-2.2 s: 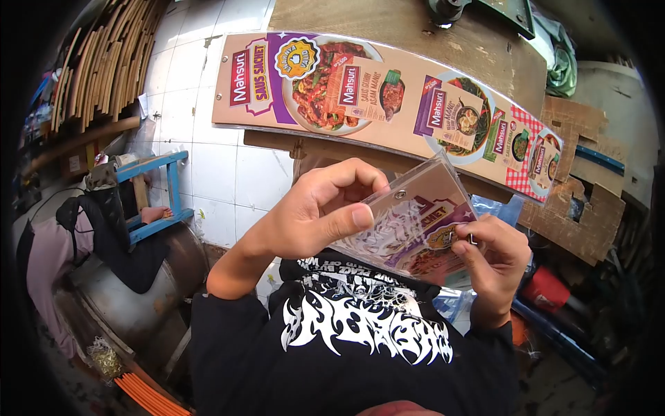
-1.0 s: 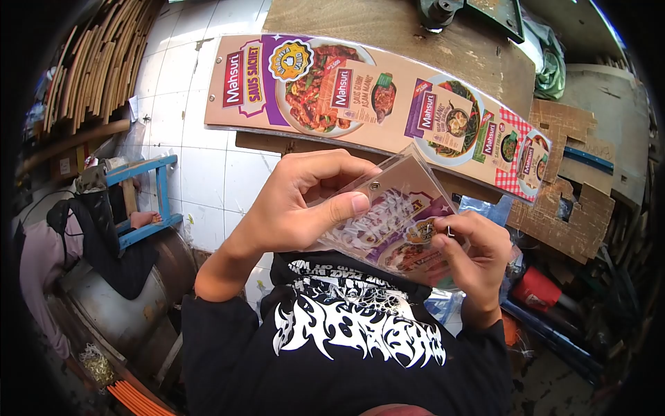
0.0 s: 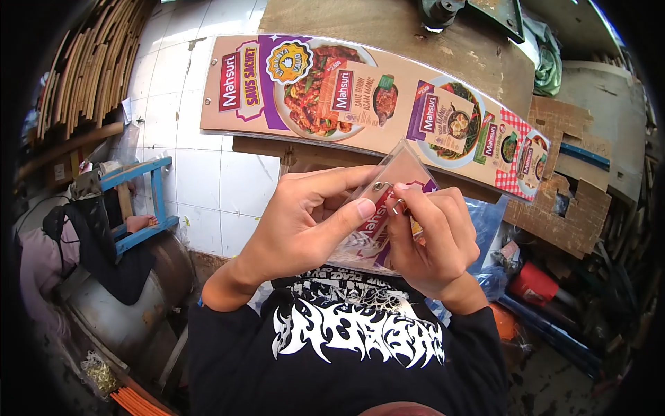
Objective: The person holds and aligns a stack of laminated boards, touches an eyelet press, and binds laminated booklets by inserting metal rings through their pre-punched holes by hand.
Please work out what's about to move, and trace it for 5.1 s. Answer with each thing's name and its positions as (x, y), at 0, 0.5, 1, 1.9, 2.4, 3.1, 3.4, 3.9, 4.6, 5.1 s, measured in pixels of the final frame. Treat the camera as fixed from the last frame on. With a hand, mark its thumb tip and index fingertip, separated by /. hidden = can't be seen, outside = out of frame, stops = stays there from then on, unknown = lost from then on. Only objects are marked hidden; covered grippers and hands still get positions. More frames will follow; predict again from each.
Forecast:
laminated Mahsuri display board in clear plastic: (387, 220) (378, 238) (385, 230) (389, 286) (348, 312) (358, 314) (367, 310) (359, 305) (352, 312) (352, 311)
small bent metal wire hook: (398, 204) (386, 215) (401, 245) (428, 299) (372, 308) (380, 303) (391, 294) (400, 270) (376, 287) (376, 286)
left hand: (367, 205)/(379, 170) (368, 217)/(380, 178) (368, 208)/(378, 171) (364, 257)/(357, 257) (335, 296)/(332, 285) (338, 311)/(343, 282) (339, 312)/(372, 238) (321, 300)/(332, 273) (324, 302)/(329, 288) (336, 298)/(333, 283)
right hand: (395, 199)/(404, 186) (403, 220)/(406, 204) (402, 215)/(403, 189) (408, 313)/(408, 300) (356, 296)/(357, 288) (365, 285)/(373, 280) (379, 273)/(386, 272) (374, 271)/(387, 255) (357, 281)/(364, 272) (356, 283)/(363, 272)

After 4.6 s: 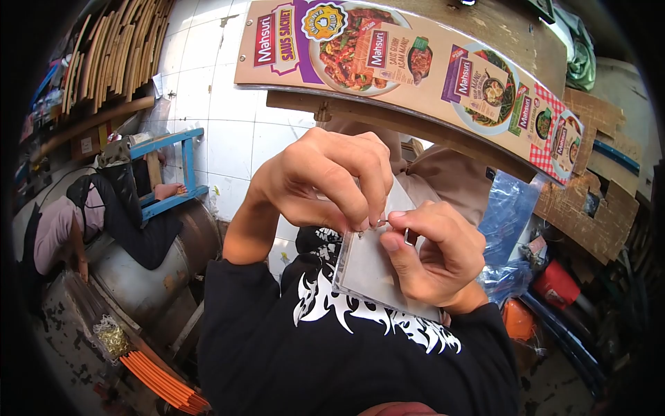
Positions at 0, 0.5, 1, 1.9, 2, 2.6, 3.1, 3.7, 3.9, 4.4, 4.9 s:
laminated Mahsuri display board in clear plastic: (378, 260) (379, 259) (380, 257) (392, 256) (392, 256) (402, 261) (400, 262) (399, 263) (399, 263) (396, 267) (394, 267)
small bent metal wire hook: (406, 235) (407, 234) (407, 240) (415, 243) (415, 244) (428, 249) (420, 250) (421, 251) (420, 252) (411, 258) (397, 262)
left hand: (349, 245)/(356, 230) (363, 241)/(360, 224) (363, 236)/(360, 221) (380, 234)/(375, 223) (382, 234)/(375, 223) (392, 239)/(385, 230) (376, 254)/(384, 227) (378, 245)/(383, 223) (378, 246)/(383, 224) (385, 252)/(380, 228) (377, 263)/(376, 227)
right hand: (387, 229)/(395, 215) (385, 231)/(394, 214) (388, 234)/(392, 221) (397, 232)/(407, 217) (397, 232)/(408, 218) (404, 238)/(419, 224) (402, 236)/(418, 223) (401, 237)/(417, 224) (400, 238)/(416, 225) (403, 240)/(415, 226) (406, 244)/(409, 229)

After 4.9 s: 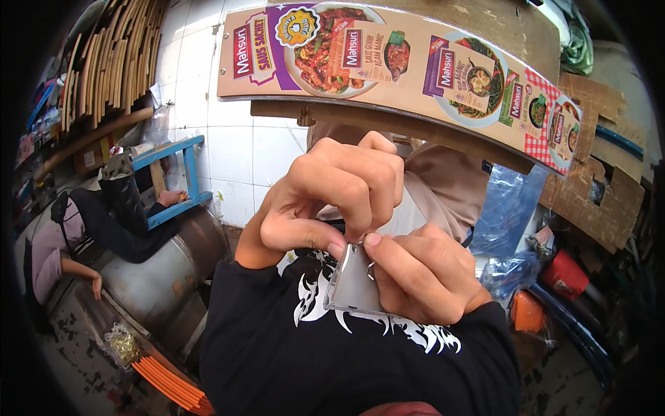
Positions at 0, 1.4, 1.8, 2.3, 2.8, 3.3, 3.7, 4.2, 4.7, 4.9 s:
laminated Mahsuri display board in clear plastic: (364, 275) (434, 185) (433, 189) (437, 188) (435, 183) (438, 186) stops
small bent metal wire hook: (371, 268) (490, 175) (479, 185) (484, 180) (480, 180) (491, 176) stops
left hand: (339, 272)/(343, 234) (386, 133)/(388, 129) (396, 150)/(382, 144) (388, 145)/(389, 141) (393, 140)/(386, 138) (388, 150)/(392, 140) (387, 151)/(393, 139) (385, 152)/(390, 141) stops
right hand: (384, 249)/(377, 236) (477, 182)/(476, 167) (469, 189)/(475, 176) (475, 184)/(481, 172) (471, 182)/(479, 169) (476, 181)/(485, 169) stops

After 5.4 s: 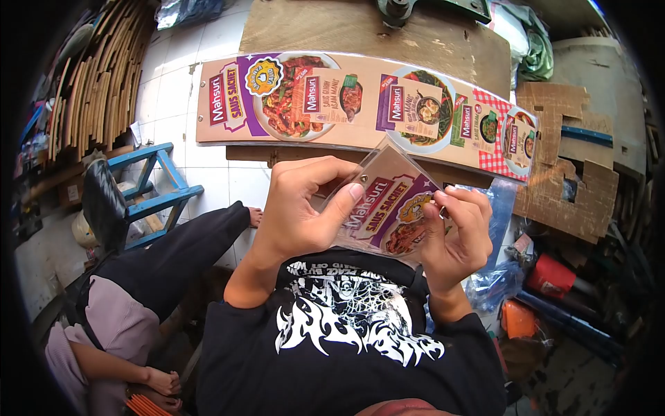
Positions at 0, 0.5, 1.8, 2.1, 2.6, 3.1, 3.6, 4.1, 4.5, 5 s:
laminated Mahsuri display board in clear plastic: (393, 208) (382, 199) (374, 183) (376, 182) (366, 184) (370, 198) (375, 198) (375, 198) (371, 196) (376, 192)
small bent metal wire hook: (442, 210) (393, 185) (378, 171) (408, 146) (400, 178) (407, 174) (411, 172) (408, 174) (410, 174) (414, 171)
left hand: (356, 189)/(357, 178) (366, 176)/(370, 157) (358, 169)/(365, 147) (343, 168)/(350, 151) (331, 170)/(333, 156) (325, 167)/(340, 163) (338, 163)/(348, 161) (339, 166)/(343, 169) (338, 160)/(343, 164) (323, 157)/(331, 155)
right hand: (427, 203)/(440, 193) (391, 177)/(400, 165) (385, 163)/(386, 149) (401, 154)/(410, 141) (390, 189)/(385, 172) (395, 190)/(393, 171) (397, 188)/(394, 169) (397, 189)/(393, 172) (395, 188)/(393, 170) (400, 182)/(398, 165)

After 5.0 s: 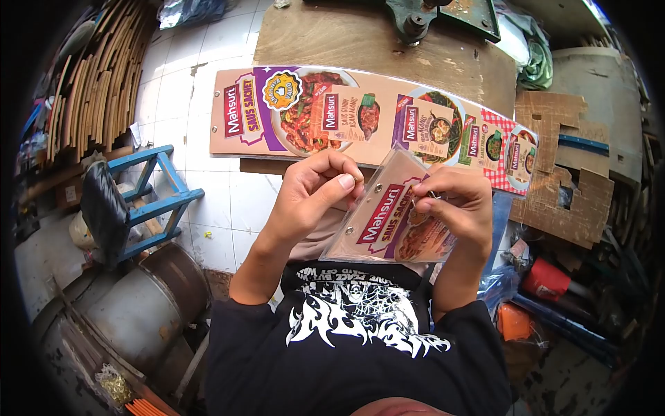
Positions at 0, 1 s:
small bent metal wire hook: (431, 194) (409, 192)
right hand: (417, 204)/(417, 189) (402, 202)/(399, 185)

